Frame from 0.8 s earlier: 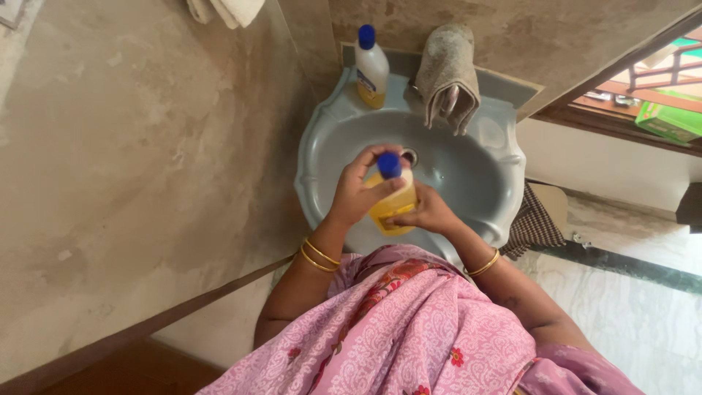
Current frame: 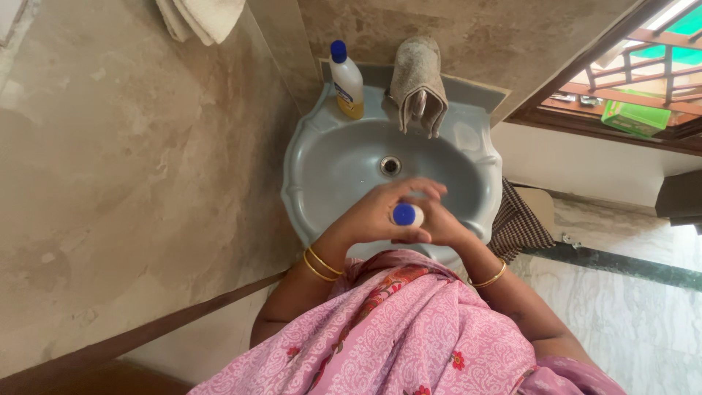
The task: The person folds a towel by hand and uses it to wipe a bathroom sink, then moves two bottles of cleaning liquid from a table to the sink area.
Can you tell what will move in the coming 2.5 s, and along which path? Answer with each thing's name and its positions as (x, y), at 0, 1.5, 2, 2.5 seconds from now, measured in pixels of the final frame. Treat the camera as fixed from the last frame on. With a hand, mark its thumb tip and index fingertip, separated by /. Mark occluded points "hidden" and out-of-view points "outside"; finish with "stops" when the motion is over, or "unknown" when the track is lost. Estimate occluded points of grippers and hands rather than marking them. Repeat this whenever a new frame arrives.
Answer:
yellow cleaning liquid bottle with blue cap: (407, 217) (406, 207) (403, 200) (401, 203)
left hand: (424, 242)/(431, 202) (414, 225)/(406, 189) (414, 218)/(404, 183) (409, 218)/(401, 184)
right hand: (400, 238)/(397, 210) (422, 209)/(406, 182) (424, 209)/(420, 156) (413, 225)/(415, 158)

